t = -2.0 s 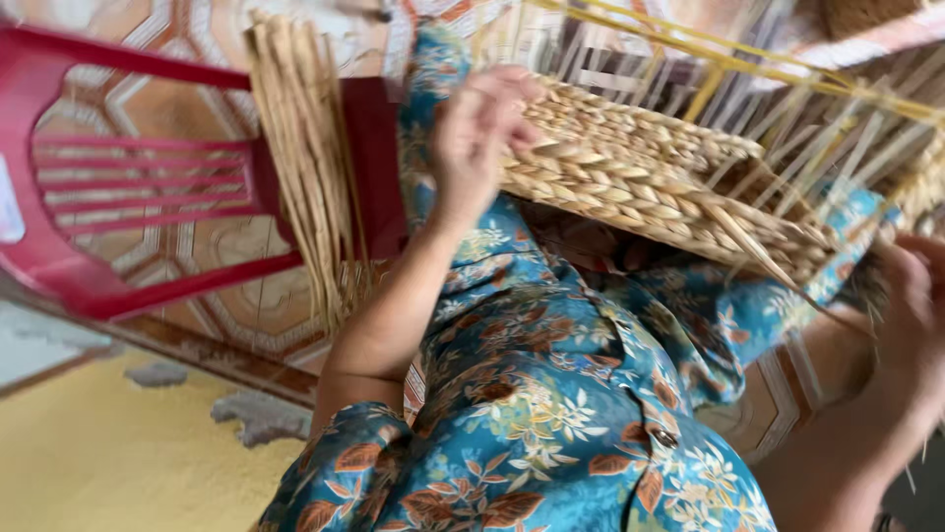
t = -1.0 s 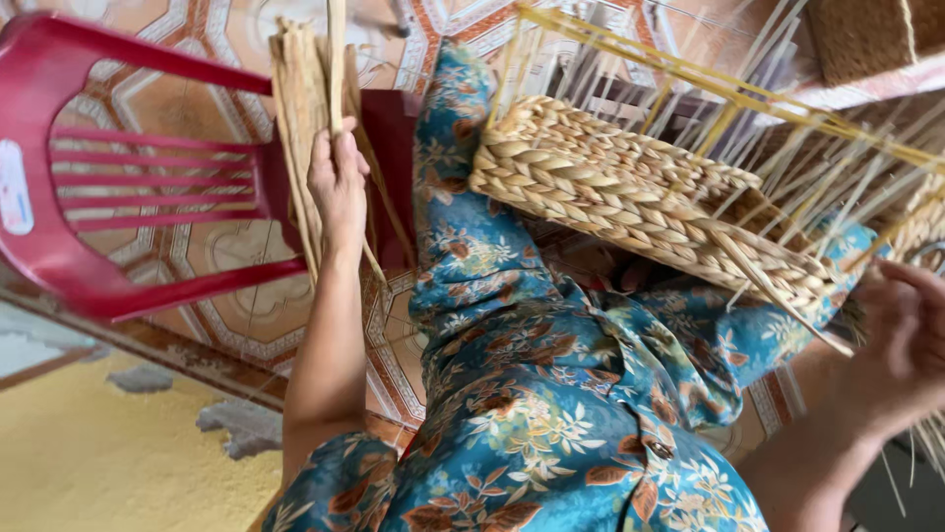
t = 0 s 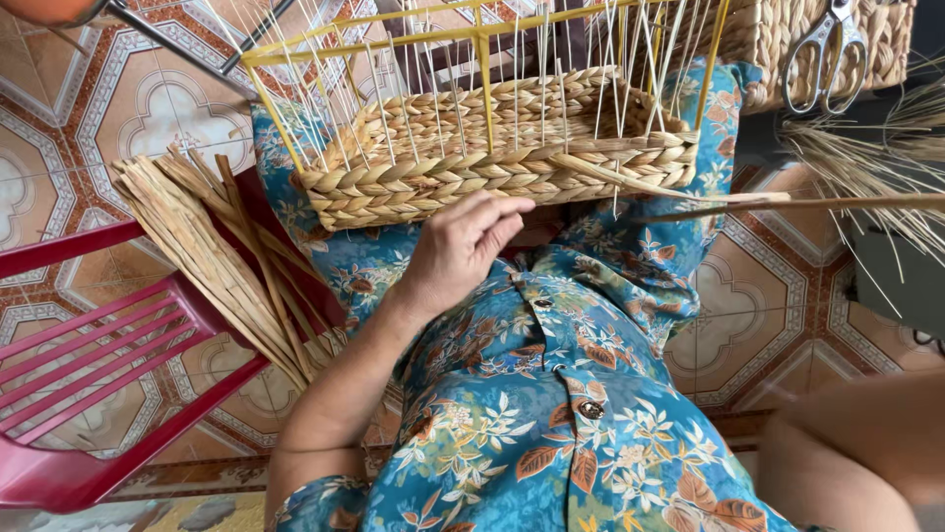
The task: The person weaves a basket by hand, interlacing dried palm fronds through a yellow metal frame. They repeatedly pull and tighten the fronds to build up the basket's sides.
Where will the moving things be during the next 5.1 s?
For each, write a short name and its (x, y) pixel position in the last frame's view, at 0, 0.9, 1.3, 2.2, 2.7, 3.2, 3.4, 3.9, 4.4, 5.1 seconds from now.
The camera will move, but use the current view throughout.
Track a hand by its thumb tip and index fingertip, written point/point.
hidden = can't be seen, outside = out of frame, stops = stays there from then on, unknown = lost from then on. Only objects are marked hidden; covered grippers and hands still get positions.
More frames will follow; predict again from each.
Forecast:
woven basket with yellow metal frame: (495, 126) (485, 113) (482, 112) (482, 110) (481, 108) (479, 105) (479, 104) (480, 102) (477, 105) (468, 104)
dried palm frond: (797, 204) (801, 160) (794, 156) (811, 217) (676, 253) (765, 265) (839, 177) (789, 44) (816, 108) (858, 107)
left hand: (525, 229)/(529, 210) (561, 156)/(556, 144) (564, 146)/(558, 142) (571, 125)/(569, 121) (595, 112)/(602, 111) (586, 113)/(591, 89) (609, 136)/(617, 123) (592, 114)/(592, 97) (615, 109)/(615, 112) (600, 109)/(597, 89)
right hand: (890, 182)/(883, 167) (592, 138)/(594, 120) (571, 138)/(597, 125) (603, 108)/(606, 96) (665, 132)/(695, 122) (613, 183)/(624, 123) (643, 144)/(637, 117) (634, 108)/(639, 102) (631, 131)/(641, 121) (673, 130)/(698, 129)

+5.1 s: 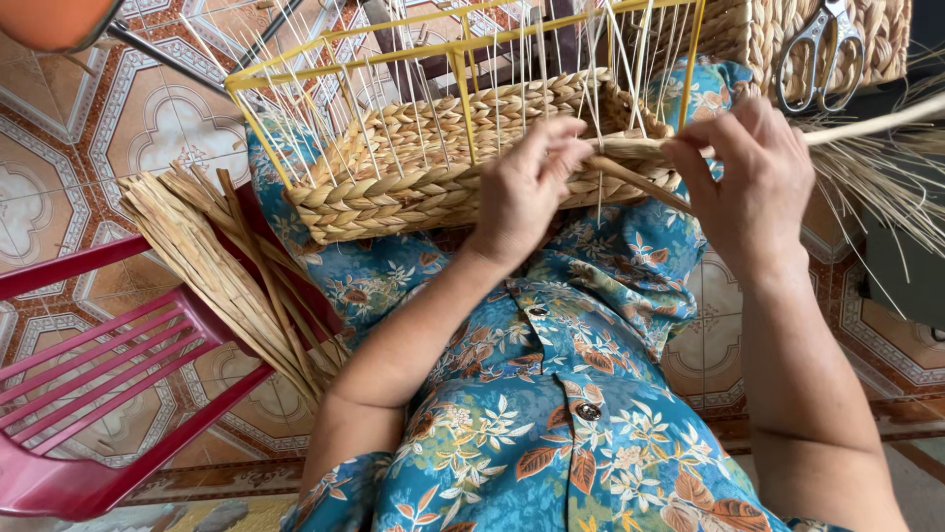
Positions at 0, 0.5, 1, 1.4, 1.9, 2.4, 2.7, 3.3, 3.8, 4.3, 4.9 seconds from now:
dried palm frond: (820, 137) (830, 196) (791, 243) (768, 241) (742, 218) (663, 128) (666, 122) (678, 71) (789, 55) (695, 138) (714, 129)
left hand: (587, 140)/(584, 122) (624, 140)/(621, 139) (611, 134)/(615, 123) (628, 133)/(633, 137) (612, 130)/(610, 107) (645, 137)/(645, 136) (636, 133)/(635, 135) (629, 140)/(634, 129) (635, 117)/(637, 108) (651, 129)/(666, 126) (645, 129)/(654, 92)
right hand: (657, 157)/(680, 156) (672, 128)/(684, 130) (664, 106)/(657, 108) (694, 135)/(710, 112) (711, 155)/(722, 140) (686, 115)/(699, 122) (667, 120)/(675, 122) (671, 105)/(664, 95) (753, 90)/(737, 105) (717, 150)/(722, 126) (709, 193)/(714, 182)

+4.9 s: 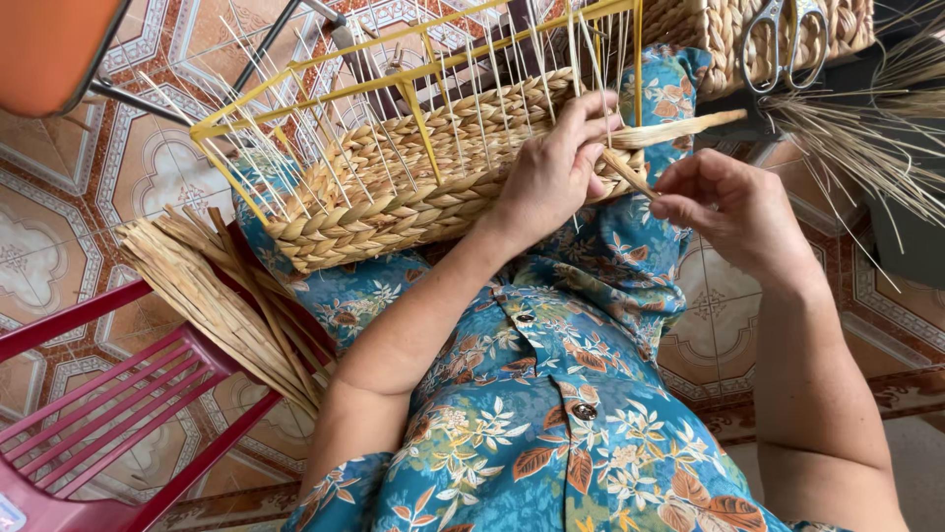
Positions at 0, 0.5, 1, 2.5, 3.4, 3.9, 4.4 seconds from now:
woven basket with yellow metal frame: (431, 151) (426, 148) (431, 149) (476, 140) (428, 156) (421, 152) (419, 153)
dried palm frond: (672, 130) (730, 158) (660, 172) (660, 186) (660, 186) (675, 206) (670, 205)
dried palm frond: hidden hidden hidden (162, 234) (755, 254) (635, 123) (624, 123)
left hand: (604, 138)/(609, 100) (616, 117)/(603, 119) (624, 115)/(627, 121) (193, 279)/(208, 272) (579, 194)/(589, 175) (607, 122)/(603, 133) (591, 122)/(601, 124)
right hand: (676, 193)/(680, 181) (636, 64)/(655, 60) (668, 81)/(667, 74) unknown

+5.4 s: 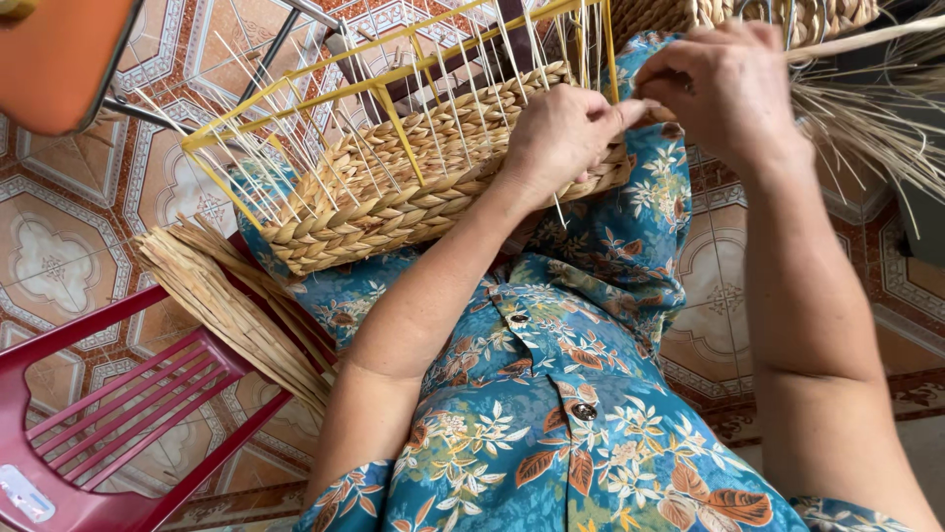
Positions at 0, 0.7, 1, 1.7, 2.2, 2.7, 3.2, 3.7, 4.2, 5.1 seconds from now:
woven basket with yellow metal frame: (413, 151) (435, 84) (540, 145) (513, 206) (510, 207) (496, 202) (494, 218) (503, 206) (503, 216) (495, 213)
dried palm frond: (805, 53) outside (495, 196) (530, 330) (497, 311) (464, 328) (511, 364) (583, 352) (616, 376) (514, 345)
dried palm frond: (657, 112) (735, 106) (581, 379) (570, 437) (586, 455) (588, 444) (566, 478) (587, 406) (567, 338) (480, 312)
left hand: (626, 113)/(608, 137) (537, 49)/(516, 90) (375, 257)/(376, 272) (404, 324)/(383, 317) (378, 337)/(375, 331) (397, 316)/(405, 307) (381, 323)/(380, 308) (408, 317)/(420, 308) (420, 319)/(408, 316) (426, 332)/(434, 303)
right hand: (645, 84)/(649, 83) (714, 73)/(704, 34) (683, 205)/(674, 144) (617, 266)/(639, 247) (415, 297)/(400, 287) (446, 343)/(438, 315) (461, 393)/(433, 391) (480, 362)/(456, 371) (438, 311)/(415, 290) (501, 317)/(506, 292)

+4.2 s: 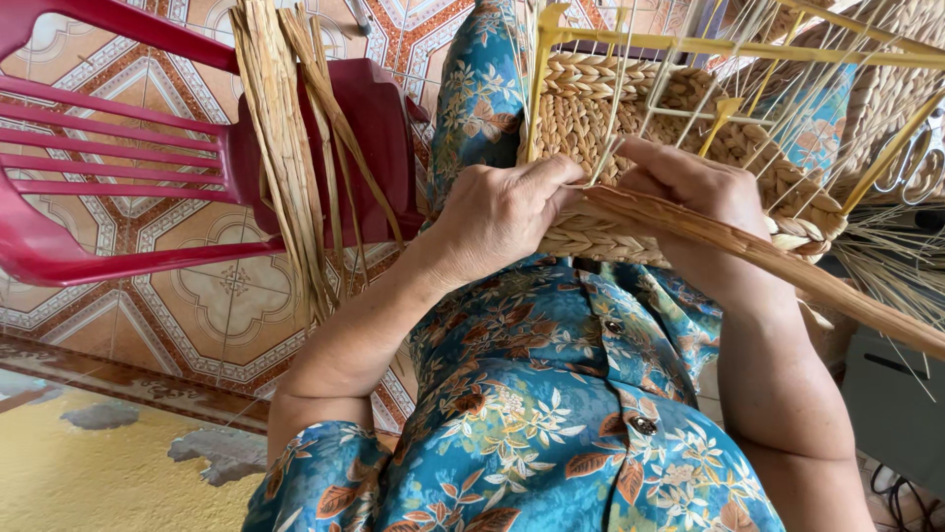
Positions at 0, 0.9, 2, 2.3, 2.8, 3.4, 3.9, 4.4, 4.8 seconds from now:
dried palm frond: (809, 310) (670, 258) (773, 106) (664, 139) (703, 218) (736, 227) (669, 231) (658, 235) (725, 287)
dried palm frond: (768, 259) (656, 211) (660, 218) (640, 235) (662, 317) (630, 262) (787, 136) (809, 204) (727, 244)
left hand: (570, 194)/(571, 179) (598, 196)/(615, 177) (607, 183)/(594, 175) (582, 179)/(586, 160) (625, 188)/(631, 181) (622, 194)/(619, 163) (631, 188)/(620, 177) (638, 190)/(634, 193) (654, 195)/(662, 198)
right hand: (627, 181)/(625, 145) (660, 231)/(683, 208) (680, 202)/(685, 195) (642, 176)/(644, 160) (696, 236)/(727, 212) (626, 276)/(658, 256) (691, 212)/(692, 193) (706, 214)/(710, 211) (719, 256)/(741, 235)

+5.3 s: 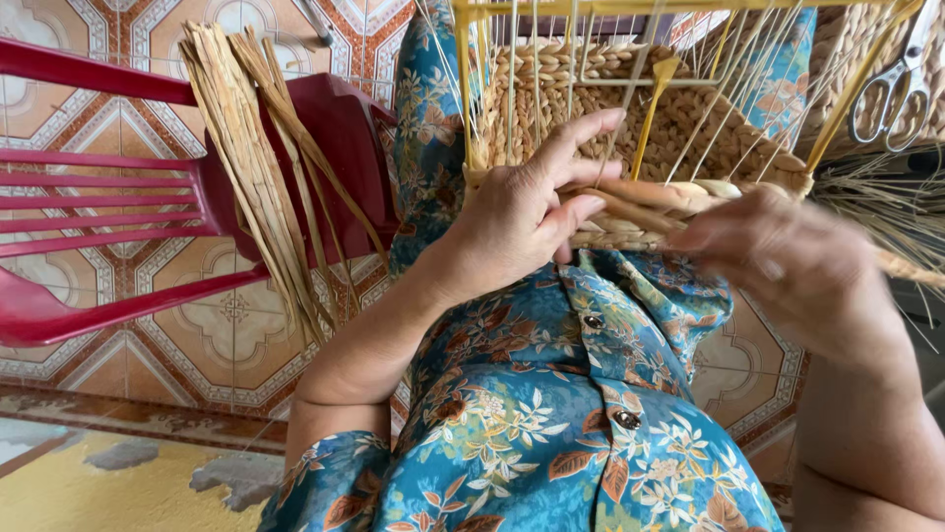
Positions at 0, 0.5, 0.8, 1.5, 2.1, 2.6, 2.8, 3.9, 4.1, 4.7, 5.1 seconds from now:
woven basket with yellow metal frame: (644, 118) (639, 132) (644, 132) (646, 137) (632, 132) (633, 127) (631, 128) (634, 130) (633, 130) (627, 131) (625, 129)
dried palm frond: (657, 223) (622, 168) (631, 115) (727, 217) (713, 201) (770, 206) (733, 211) (741, 257) (739, 257) (748, 236) (695, 139)
dried palm frond: (679, 198) (675, 232) (673, 251) (686, 301) (681, 303) (719, 247) (751, 179) (766, 174) (762, 184) (808, 218) (872, 235)
left hand: (603, 192)/(605, 143) (614, 196)/(603, 164) (622, 174)/(616, 174) (613, 173)/(610, 166) (643, 93)/(644, 70) (620, 209)/(662, 166) (654, 180)/(651, 169) (689, 208)/(699, 171) (682, 198)/(683, 179) (668, 187)/(673, 163) (660, 191)/(661, 182)
right hand: (697, 250)/(678, 229) (639, 167)/(637, 139) (662, 147)/(650, 122) (782, 221)/(776, 234) (786, 210)/(787, 224) (729, 272)/(736, 244) (755, 231)/(763, 214) (797, 179)/(888, 120) (798, 201)/(862, 150) (735, 257)/(728, 226) (701, 179)/(711, 156)

